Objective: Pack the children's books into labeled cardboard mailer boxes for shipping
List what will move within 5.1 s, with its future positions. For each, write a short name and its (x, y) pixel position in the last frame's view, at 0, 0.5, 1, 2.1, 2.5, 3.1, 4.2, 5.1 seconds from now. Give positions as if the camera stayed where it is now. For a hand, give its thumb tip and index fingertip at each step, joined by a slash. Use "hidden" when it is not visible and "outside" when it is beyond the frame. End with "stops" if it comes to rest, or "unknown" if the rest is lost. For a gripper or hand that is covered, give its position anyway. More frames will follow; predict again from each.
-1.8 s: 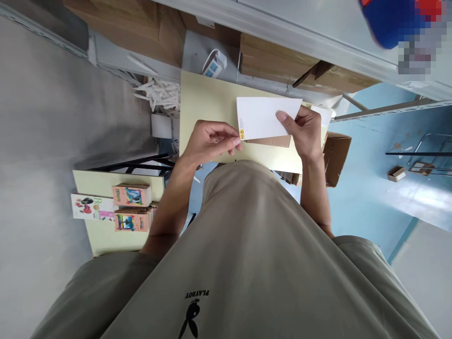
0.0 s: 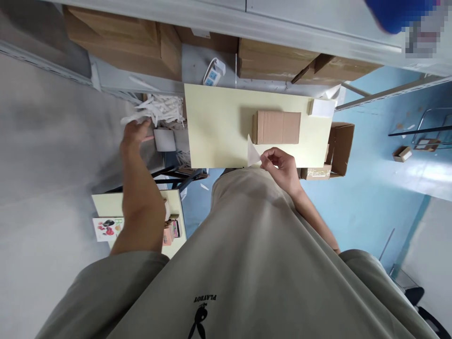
white shipping label with yellow corner mark: (254, 154) (266, 142) (278, 147) (284, 134) (275, 128) (271, 129) stops
left hand: (150, 121)/(148, 126) (245, 135)/(235, 127) (280, 138)/(270, 135) (275, 127)/(267, 136) (269, 122)/(263, 130) (261, 125)/(260, 129) (260, 125)/(259, 130) (265, 127)/(263, 129)
right hand: (258, 158)/(262, 161) (272, 143)/(273, 149) (296, 130)/(287, 137) (303, 134)/(302, 139) (286, 125)/(287, 131) (285, 129)/(283, 131) (273, 132)/(275, 134) (265, 130)/(264, 125)

